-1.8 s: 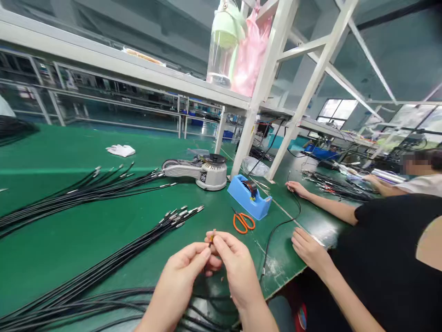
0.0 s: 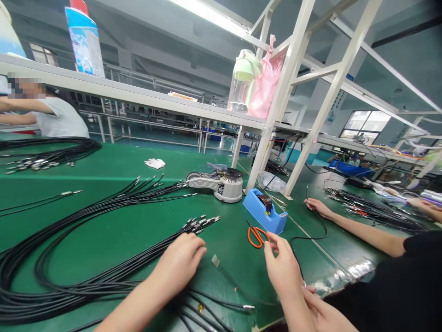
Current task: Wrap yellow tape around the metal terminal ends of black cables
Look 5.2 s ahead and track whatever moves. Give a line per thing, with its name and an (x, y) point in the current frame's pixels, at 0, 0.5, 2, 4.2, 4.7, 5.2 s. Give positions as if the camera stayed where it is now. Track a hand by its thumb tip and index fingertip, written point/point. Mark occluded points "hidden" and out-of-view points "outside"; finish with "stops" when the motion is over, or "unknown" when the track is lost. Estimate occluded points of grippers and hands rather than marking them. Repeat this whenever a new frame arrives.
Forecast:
black cable with metal terminal and sleeve: hidden (198, 224) (221, 242) (217, 240) (222, 246) (220, 246)
piece of yellow tape: hidden hidden hidden (234, 218) (225, 249) (222, 247)
left hand: (205, 247)/(207, 251) (198, 227)/(201, 231) (221, 244)/(226, 247) (215, 249)/(221, 241) (217, 253)/(223, 253) (212, 253)/(222, 253)
right hand: (269, 241)/(268, 234) (235, 269)/(225, 268) (226, 235)/(227, 244) (232, 216)/(230, 222) (225, 249)/(223, 258) (222, 249)/(223, 258)

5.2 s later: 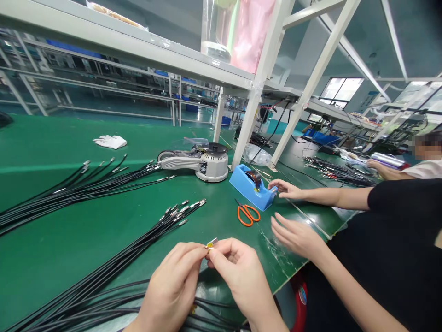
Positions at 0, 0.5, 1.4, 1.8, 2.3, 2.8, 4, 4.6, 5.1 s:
black cable with metal terminal and sleeve: (207, 247) (206, 246) (202, 246) (200, 246) (199, 248) (198, 250) (206, 258) (207, 269) (207, 274)
piece of yellow tape: (209, 247) (209, 246) (206, 246) (205, 245) (203, 247) (202, 247) (211, 256) (211, 268) (211, 273)
left hand: (197, 258)/(210, 256) (195, 260)/(211, 255) (204, 249)/(206, 250) (203, 249)/(203, 260) (203, 248)/(201, 266) (202, 250)/(197, 269) (208, 263)/(205, 279) (208, 267)/(198, 294) (210, 274)/(195, 299)
right hand: (209, 251)/(212, 260) (209, 251)/(213, 261) (209, 252)/(209, 259) (209, 252)/(207, 258) (208, 252)/(206, 259) (206, 251)/(202, 260) (224, 252)/(220, 244) (210, 272)/(209, 268) (212, 278)/(208, 279)

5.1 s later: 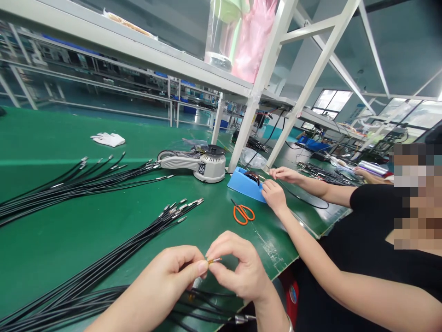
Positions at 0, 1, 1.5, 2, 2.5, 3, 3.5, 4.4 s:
black cable with metal terminal and sleeve: (207, 262) (217, 261) (192, 267) (194, 269) (197, 264) (207, 270) (216, 270) (220, 274)
piece of yellow tape: (210, 261) (212, 260) (213, 260) (212, 264) (215, 259) (217, 265) (222, 269) hidden
right hand: (211, 266)/(208, 265) (222, 261)/(221, 266) (218, 253)/(220, 263) (216, 260)/(215, 266) (219, 253)/(221, 262) (223, 259)/(223, 267) (227, 265)/(226, 272) (225, 269)/(225, 279)

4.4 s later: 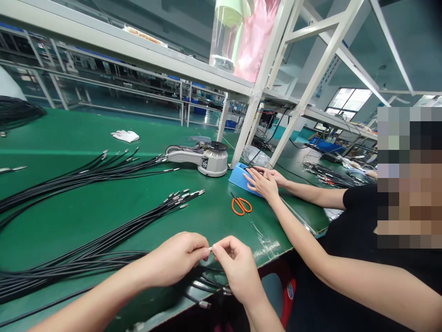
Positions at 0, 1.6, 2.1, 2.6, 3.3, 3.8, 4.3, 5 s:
black cable with metal terminal and sleeve: (210, 249) hidden hidden (186, 213) (183, 213) stops
piece of yellow tape: hidden hidden hidden (213, 175) (187, 219) (187, 218) (186, 216) (186, 213)
right hand: (215, 245)/(215, 254) (227, 141)/(228, 144) (225, 142)/(226, 144) (215, 176)/(211, 179) (182, 236)/(186, 223) stops

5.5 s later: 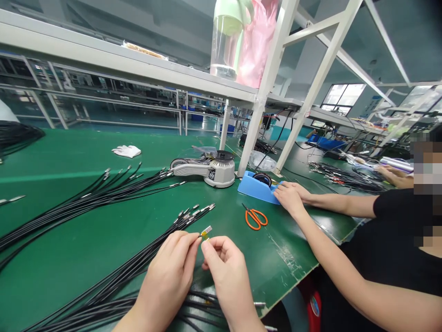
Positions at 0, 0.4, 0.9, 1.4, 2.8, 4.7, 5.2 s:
black cable with metal terminal and sleeve: (200, 235) (202, 240) (201, 242) (199, 245) (222, 268) hidden hidden
piece of yellow tape: (205, 236) (206, 240) (204, 239) (202, 242) (223, 268) hidden hidden
left hand: (198, 244)/(201, 242) (202, 244)/(202, 254) (203, 241)/(198, 260) (203, 242)/(192, 263) (224, 269)/(221, 290) unknown
right hand: (205, 240)/(204, 249) (210, 246)/(207, 255) (209, 245)/(204, 253) (208, 247)/(204, 253) (224, 271)/(224, 277) unknown

